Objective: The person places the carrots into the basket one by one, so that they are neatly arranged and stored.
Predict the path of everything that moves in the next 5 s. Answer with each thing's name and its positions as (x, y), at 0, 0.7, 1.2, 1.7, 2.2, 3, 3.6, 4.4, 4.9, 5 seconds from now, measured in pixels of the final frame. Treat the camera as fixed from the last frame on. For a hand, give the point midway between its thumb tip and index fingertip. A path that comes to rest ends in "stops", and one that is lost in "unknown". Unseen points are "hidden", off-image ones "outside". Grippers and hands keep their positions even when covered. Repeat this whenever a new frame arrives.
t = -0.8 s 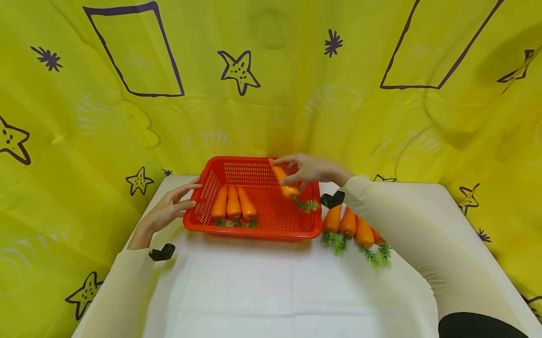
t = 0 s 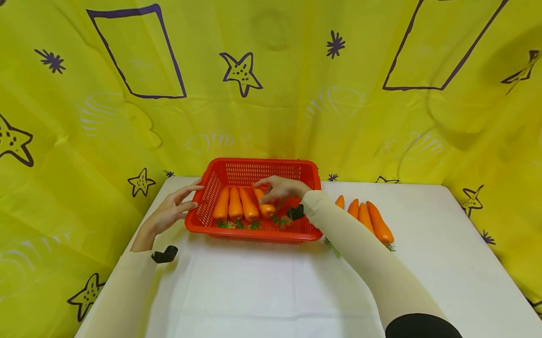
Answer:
right hand: (260, 196) (256, 199) (256, 200) (258, 200) (277, 191) (359, 177) (390, 187) (386, 204) (380, 218) (379, 218)

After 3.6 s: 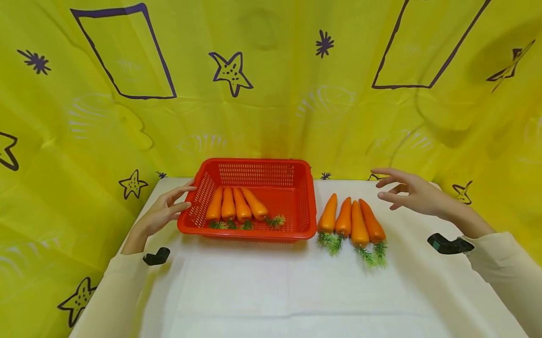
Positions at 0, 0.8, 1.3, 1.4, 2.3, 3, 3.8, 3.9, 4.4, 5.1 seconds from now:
orange toy carrot: (373, 223) (373, 223) (372, 223) (372, 223) (371, 223) (381, 213) (374, 193) (371, 189) (343, 177) (290, 170)
right hand: (380, 184) (377, 202) (372, 215) (371, 216) (370, 215) (379, 206) (374, 185) (371, 182) (342, 169) (287, 164)

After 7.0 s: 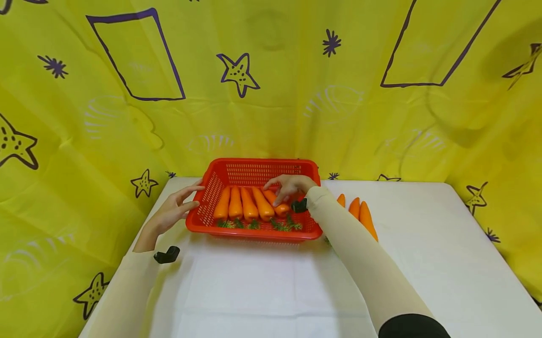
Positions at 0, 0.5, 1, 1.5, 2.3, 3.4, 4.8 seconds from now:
right hand: (272, 198) (271, 197) (276, 189) (292, 179) (351, 192) (368, 214) (365, 219)

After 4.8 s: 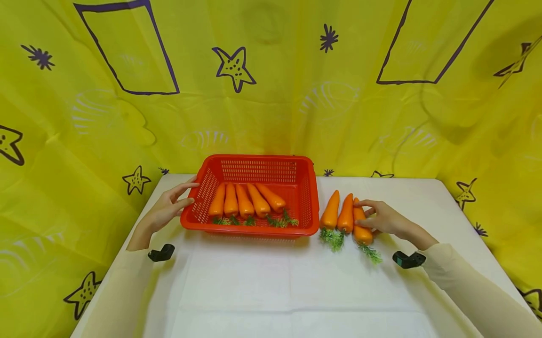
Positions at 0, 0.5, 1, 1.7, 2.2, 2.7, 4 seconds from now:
orange toy carrot: (361, 223) (367, 221) (366, 202) (332, 182) (282, 179) (243, 190) (219, 200)
right hand: (359, 215) (363, 213) (362, 196) (328, 176) (277, 173) (238, 184) (224, 188)

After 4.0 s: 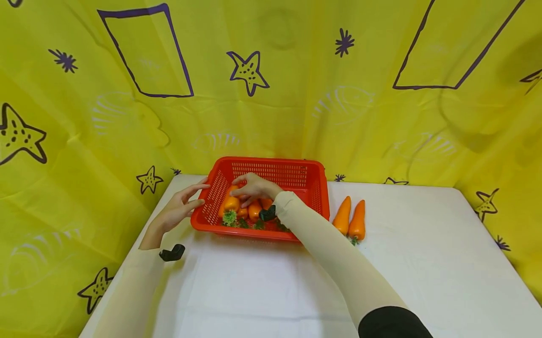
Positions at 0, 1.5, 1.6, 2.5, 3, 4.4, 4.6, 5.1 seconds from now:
orange toy carrot: (357, 223) (357, 223) (357, 223) (357, 223) (363, 225) (363, 226) (364, 227) (374, 225)
orange toy carrot: (342, 217) (342, 217) (342, 217) (342, 217) (342, 217) (342, 217) (342, 217) (351, 225)
right hand: (235, 190) (317, 181) (327, 183) (365, 202) (361, 212) (357, 217) (358, 217) (365, 212)

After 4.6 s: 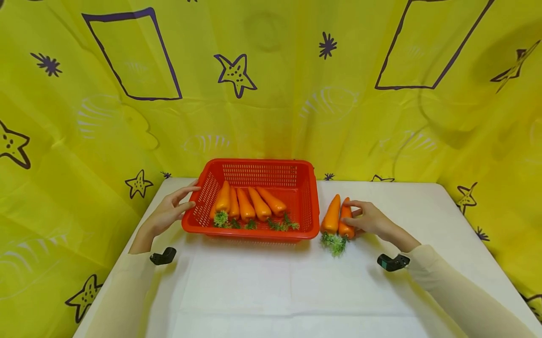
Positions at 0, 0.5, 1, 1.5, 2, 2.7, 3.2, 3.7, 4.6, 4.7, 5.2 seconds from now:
orange toy carrot: (346, 220) (353, 215) (363, 197) (359, 196) (341, 182) (282, 179) (253, 189) (241, 196) stops
orange toy carrot: (331, 216) (334, 217) (338, 217) stops
right hand: (347, 214) (353, 209) (363, 193) (360, 191) (341, 179) (280, 174) (250, 183) (239, 188) stops

